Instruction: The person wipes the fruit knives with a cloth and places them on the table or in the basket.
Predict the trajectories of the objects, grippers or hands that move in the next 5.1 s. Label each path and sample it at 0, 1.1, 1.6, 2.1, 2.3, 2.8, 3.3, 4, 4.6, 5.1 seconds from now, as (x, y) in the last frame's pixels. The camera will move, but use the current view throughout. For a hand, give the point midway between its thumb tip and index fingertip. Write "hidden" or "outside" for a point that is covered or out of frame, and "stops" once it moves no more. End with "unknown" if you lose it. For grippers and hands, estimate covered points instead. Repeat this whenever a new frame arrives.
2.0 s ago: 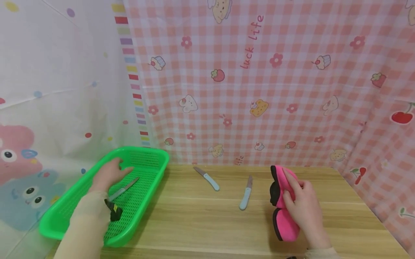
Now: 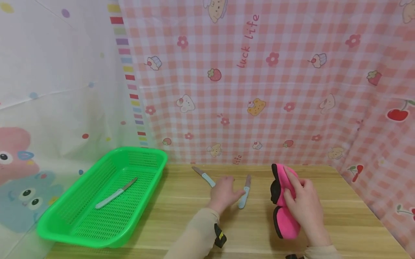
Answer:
pink cloth with black trim: (283, 201) (283, 202) (283, 202) (284, 202) (284, 202) (280, 203) (268, 206) (253, 215) (252, 210) (253, 199)
fruit knife with light blue handle: (246, 191) (247, 190) (249, 194) (247, 190) (245, 187) (240, 179) (240, 180) (234, 196) (230, 197) (231, 192)
left hand: (236, 184) (242, 194) (240, 197) (239, 192) (239, 188) (237, 183) (235, 185) (234, 195) (230, 196) (228, 194)
right hand: (281, 176) (281, 177) (281, 177) (281, 177) (282, 177) (277, 177) (263, 181) (244, 191) (242, 187) (245, 176)

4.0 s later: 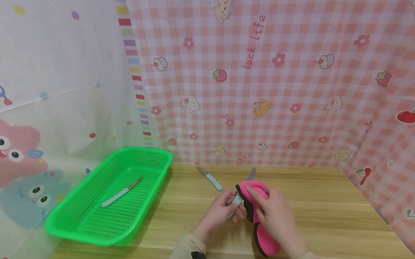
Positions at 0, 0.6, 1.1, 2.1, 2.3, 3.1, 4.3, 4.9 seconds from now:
pink cloth with black trim: (258, 217) (256, 212) (258, 200) (268, 190) (267, 193) (251, 209) (258, 196) (262, 194)
fruit knife with light blue handle: (239, 197) (235, 198) (236, 193) (235, 194) (232, 191) (230, 193) (234, 193) (235, 195)
left hand: (238, 196) (234, 197) (233, 195) (232, 195) (230, 193) (230, 192) (233, 195) (233, 196)
right hand: (249, 192) (247, 188) (250, 177) (263, 167) (262, 170) (242, 186) (250, 173) (256, 171)

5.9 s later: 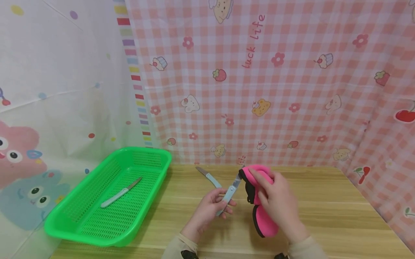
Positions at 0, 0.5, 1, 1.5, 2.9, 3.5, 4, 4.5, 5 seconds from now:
pink cloth with black trim: (259, 200) (252, 207) (251, 208) (251, 206) (257, 197) (263, 196) (265, 199) (264, 202) (260, 206)
right hand: (252, 177) (243, 184) (242, 185) (243, 183) (249, 174) (258, 172) (261, 175) (259, 177) (255, 181)

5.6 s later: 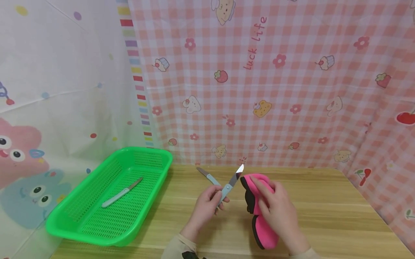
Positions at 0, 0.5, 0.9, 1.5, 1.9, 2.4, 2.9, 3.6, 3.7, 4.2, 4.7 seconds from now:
pink cloth with black trim: (259, 210) (259, 210) (259, 210) (251, 212) (242, 213) (242, 211) (250, 208) (260, 204) (260, 204) (265, 202) (251, 205)
fruit knife with light blue handle: (227, 189) (220, 184) (218, 182) (219, 180) (222, 185) (223, 185) (224, 184) (223, 183) stops
left hand: (223, 188) (217, 183) (213, 181) (211, 180) (216, 182) (217, 183) (218, 183) (215, 183) stops
right hand: (253, 185) (254, 185) (254, 185) (244, 187) (237, 186) (236, 186) (245, 183) (257, 179) (257, 179) (259, 178) (244, 182)

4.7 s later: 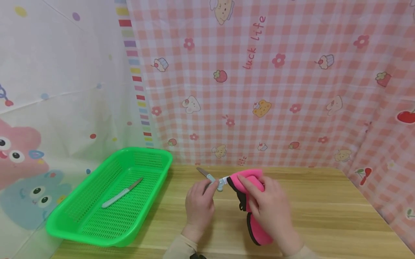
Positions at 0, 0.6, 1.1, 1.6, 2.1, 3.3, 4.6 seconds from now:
pink cloth with black trim: (251, 205) (247, 203) (251, 200) (256, 199) (264, 199) (247, 207) (265, 206)
right hand: (243, 182) (233, 184) (241, 181) (247, 180) (256, 178) (237, 185) (259, 183)

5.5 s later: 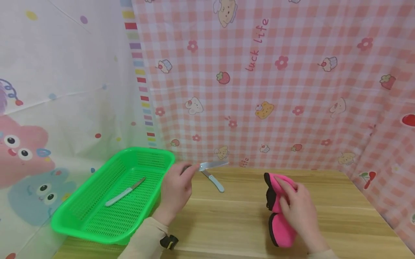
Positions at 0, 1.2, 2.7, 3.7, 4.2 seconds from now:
fruit knife with light blue handle: (202, 166) (140, 163) (137, 189) (138, 192) hidden
left hand: (194, 166) (140, 162) (138, 187) (151, 153) (184, 153)
right hand: (276, 184) (276, 184) (266, 188) (268, 189) (271, 191)

